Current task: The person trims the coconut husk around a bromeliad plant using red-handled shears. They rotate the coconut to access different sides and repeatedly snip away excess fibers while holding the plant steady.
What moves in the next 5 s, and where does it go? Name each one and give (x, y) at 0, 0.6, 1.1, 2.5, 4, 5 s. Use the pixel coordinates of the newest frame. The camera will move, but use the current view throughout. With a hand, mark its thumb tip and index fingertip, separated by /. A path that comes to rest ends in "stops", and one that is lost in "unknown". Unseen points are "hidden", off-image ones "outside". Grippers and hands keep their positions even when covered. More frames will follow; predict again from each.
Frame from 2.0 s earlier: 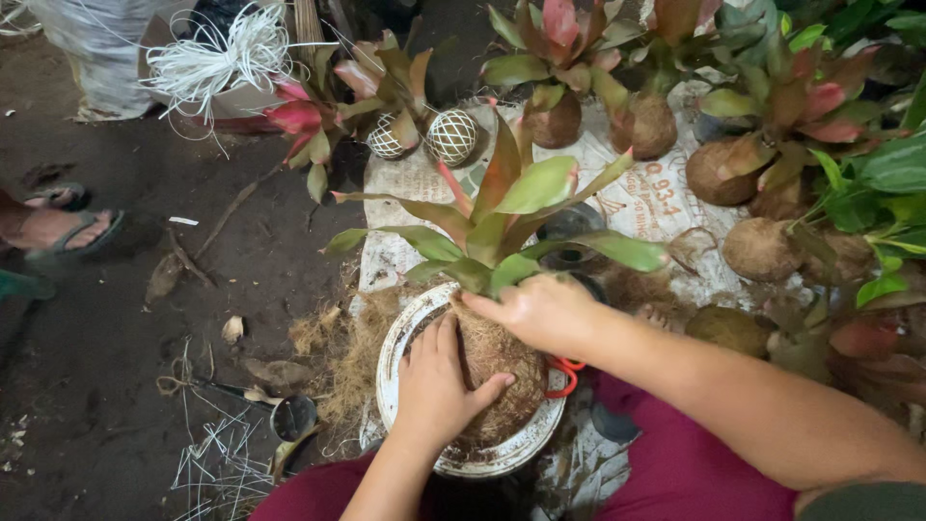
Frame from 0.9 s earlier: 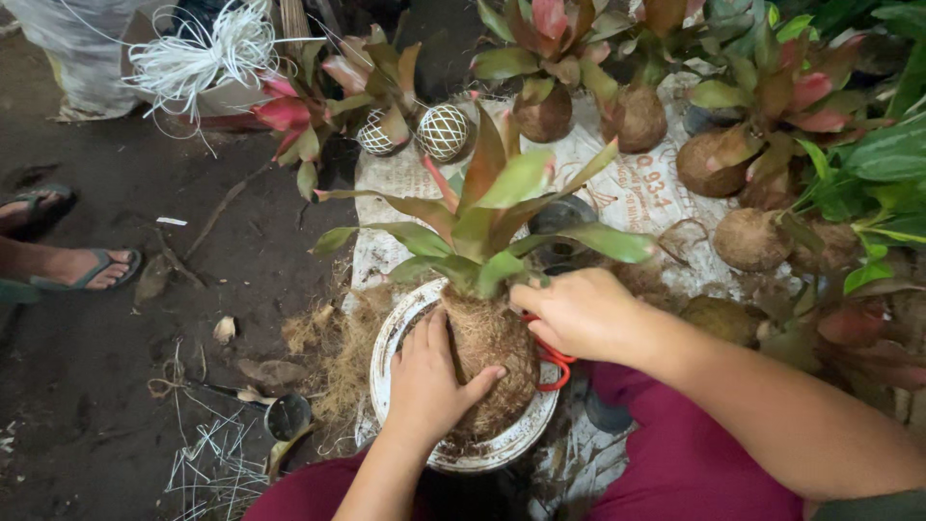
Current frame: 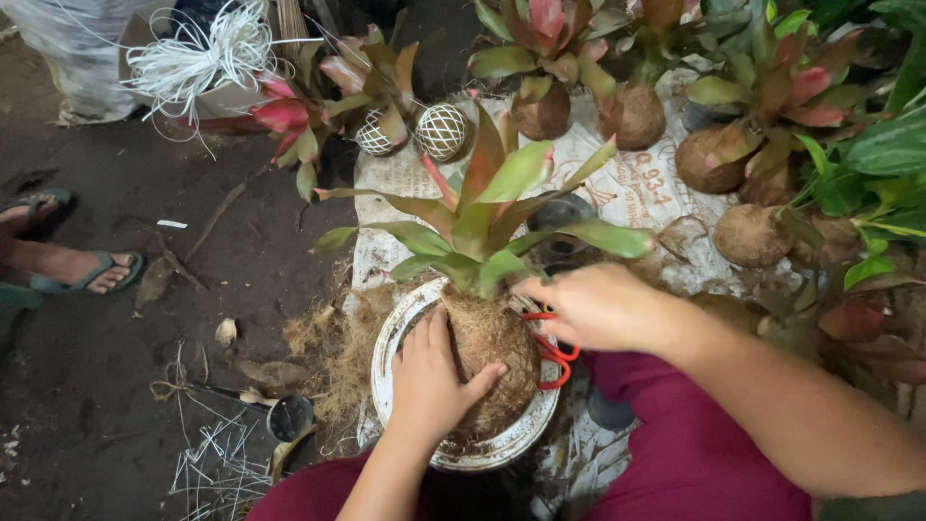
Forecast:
bromeliad in coconut husk ball: (488, 339) (496, 345) (480, 341) (472, 318) (482, 324) (492, 327)
left hand: (501, 370)/(434, 306) (520, 381)/(452, 316) (497, 366)/(444, 308) (484, 355)/(414, 304) (487, 373)/(417, 334) (491, 315)/(482, 276)
right hand: (542, 331)/(518, 290) (532, 343)/(494, 302) (502, 343)/(502, 322) (478, 314)/(473, 285) (477, 300)/(490, 281) (488, 344)/(502, 281)

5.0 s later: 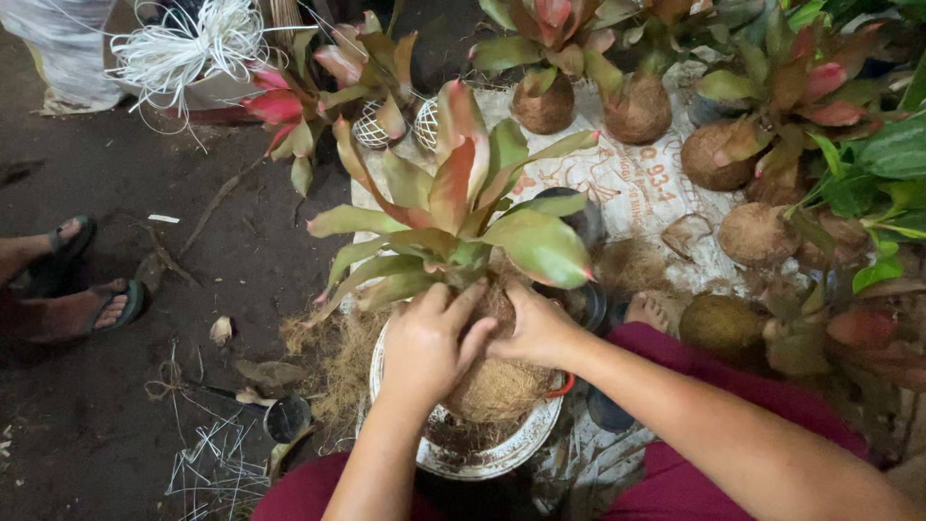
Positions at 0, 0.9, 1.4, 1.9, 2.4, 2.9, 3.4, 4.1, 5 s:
left hand: (491, 323)/(482, 281) (433, 312)/(413, 312) (427, 317)/(401, 308) (424, 317)/(413, 315) (445, 310)/(427, 296) (411, 308)/(423, 290) (427, 310)/(422, 316) (447, 316)/(431, 294) (459, 285)/(441, 294)
right hand: (488, 349)/(503, 282) (473, 349)/(491, 263) (471, 347)/(489, 261) (469, 346)/(487, 259) (468, 346)/(487, 259) (467, 346)/(485, 257) (466, 347)/(483, 261) (464, 348)/(473, 260) (465, 346)/(475, 268)

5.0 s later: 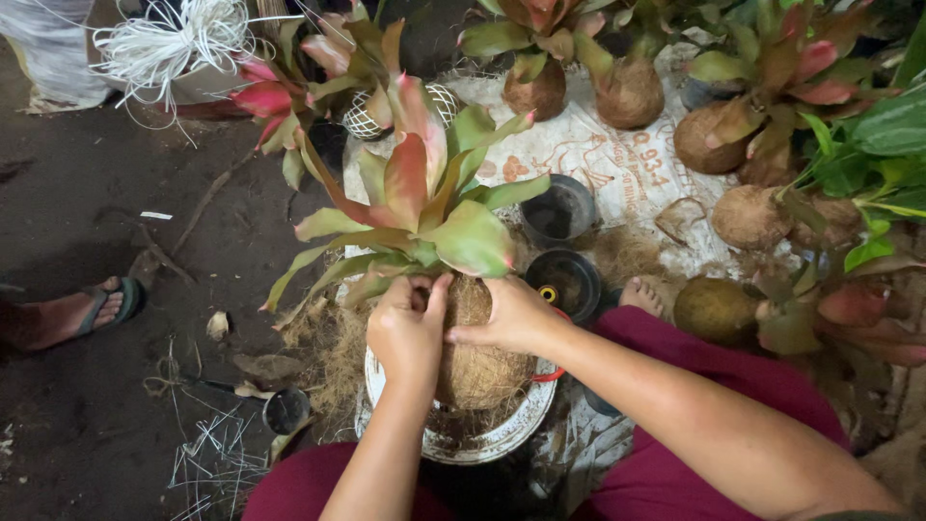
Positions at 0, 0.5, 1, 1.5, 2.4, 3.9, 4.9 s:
red-handled shears: (550, 372) (550, 372) (550, 372) (550, 372) (567, 250) (522, 248) (521, 254)
left hand: (447, 279)/(429, 288) (385, 295)/(386, 294) (418, 356)/(377, 310) (477, 360)/(395, 311) (467, 362)/(399, 303) (496, 374)/(428, 290) (502, 381)/(435, 293)
right hand: (454, 339)/(464, 262) (448, 337)/(470, 251) (440, 330)/(483, 251) (543, 313)/(540, 307) (622, 253)/(612, 243) (577, 298)/(620, 263) (584, 306)/(605, 269)

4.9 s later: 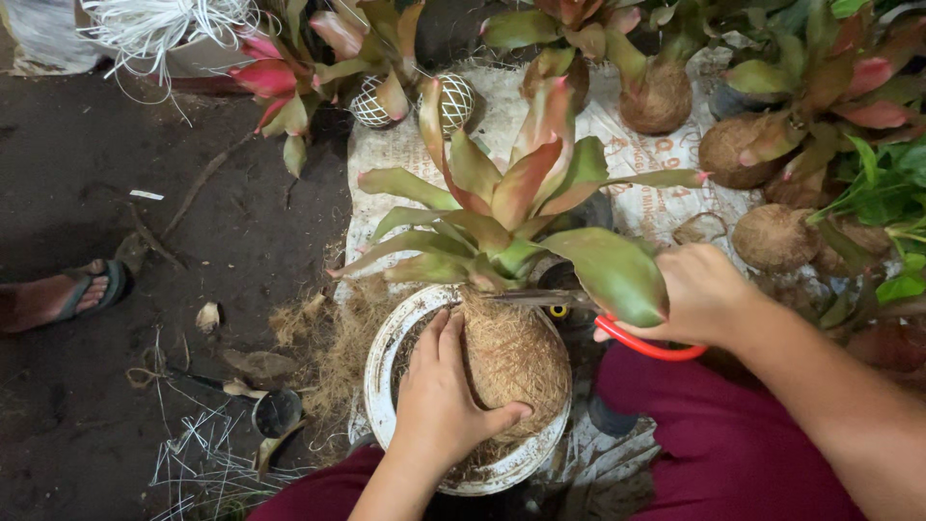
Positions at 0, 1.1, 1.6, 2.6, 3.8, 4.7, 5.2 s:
bromeliad in coconut husk ball: (509, 344) (510, 349) (497, 335) (471, 307) (480, 296) (483, 299) (476, 298)
red-handled shears: (582, 300) (587, 312) (645, 353) (589, 358) (609, 392) (624, 430) (615, 352)
left hand: (522, 414)/(452, 309) (533, 415)/(456, 310) (507, 380)/(441, 305) (456, 304)/(426, 285) (440, 290)/(429, 278) (442, 292)/(433, 281) (428, 287)/(425, 279)
right hand: (615, 334)/(638, 293) (608, 351)/(612, 287) (639, 371)/(657, 315) (590, 356)/(603, 302) (598, 348)/(616, 307) (629, 364)/(630, 321) (607, 317)/(622, 263)

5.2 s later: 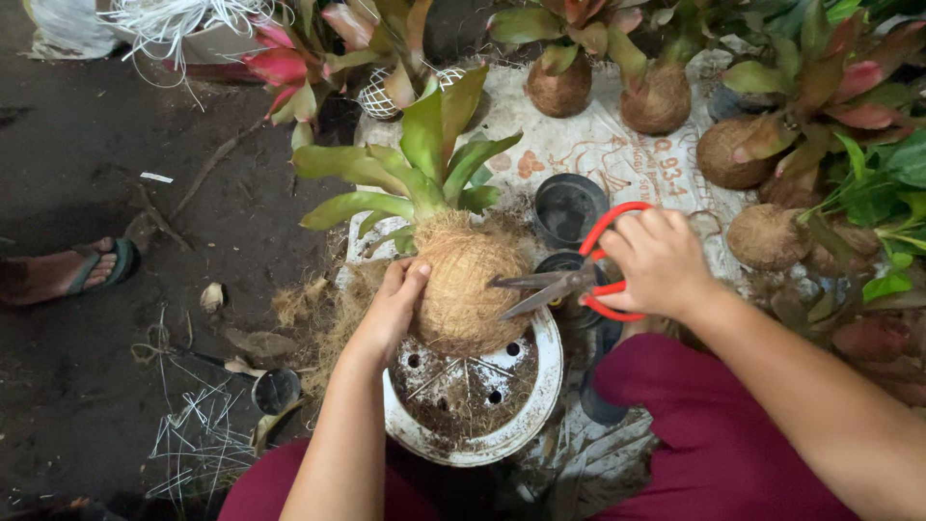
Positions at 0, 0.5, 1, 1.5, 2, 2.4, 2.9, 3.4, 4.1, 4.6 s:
red-handled shears: (576, 281) (578, 269) (566, 271) (565, 271) (588, 315) (540, 349) (612, 371) stops
left hand: (423, 265)/(421, 261) (417, 268)/(418, 261) (416, 269)/(416, 263) (415, 269)/(418, 263) (410, 270)/(413, 254) (401, 278)/(410, 252) (409, 283)/(415, 254) (415, 281)/(426, 248) (429, 298)/(424, 260) (434, 319)/(423, 270)
right hand: (593, 298)/(608, 245) (600, 293)/(606, 243) (576, 296)/(577, 245) (574, 294)/(577, 246) (602, 329)/(604, 296) (547, 366)/(548, 330) (532, 330)/(544, 309) (464, 414)/(439, 393) (469, 352)/(448, 298) (524, 445)/(487, 403)

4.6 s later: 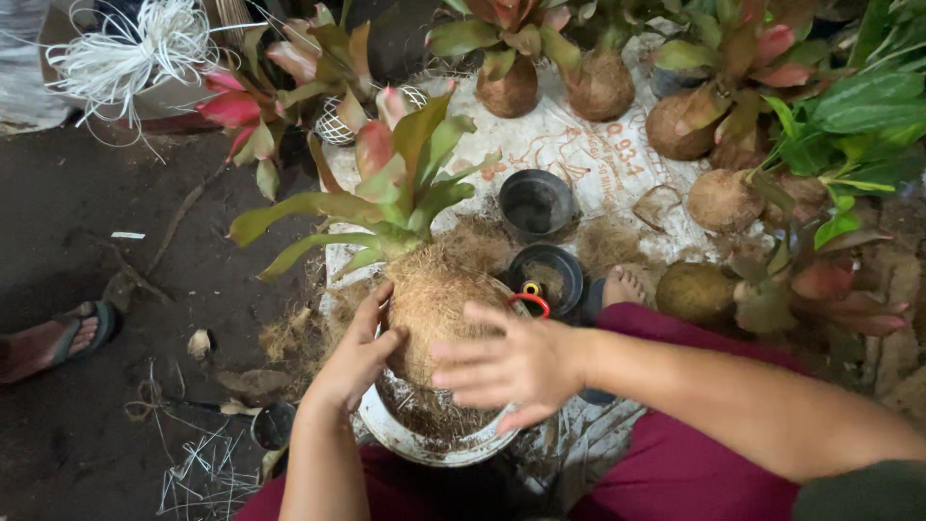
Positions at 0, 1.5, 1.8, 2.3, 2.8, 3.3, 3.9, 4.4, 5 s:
bromeliad in coconut husk ball: (437, 301) (405, 315) (406, 306) (418, 305) (421, 311) (433, 327) (430, 337) (435, 330) (432, 328)
red-handled shears: (527, 307) (527, 307) (527, 307) (505, 356) (568, 252) (539, 303) (512, 328) (502, 321) (518, 314)
left hand: (405, 329)/(391, 285) (360, 303)/(369, 296) (345, 297)/(363, 279) (365, 288)/(351, 300) (362, 289)/(386, 290) (386, 301)/(340, 286) (385, 307)/(374, 273) (382, 303)/(348, 305) (375, 302)/(386, 289)
right hand: (501, 433)/(460, 398) (449, 296)/(436, 261) (484, 268)/(481, 241) (526, 335)/(516, 322) (587, 275)/(612, 224) (577, 341)/(584, 267) (557, 355)/(582, 305) (553, 353)/(555, 272) (558, 342)/(581, 283)

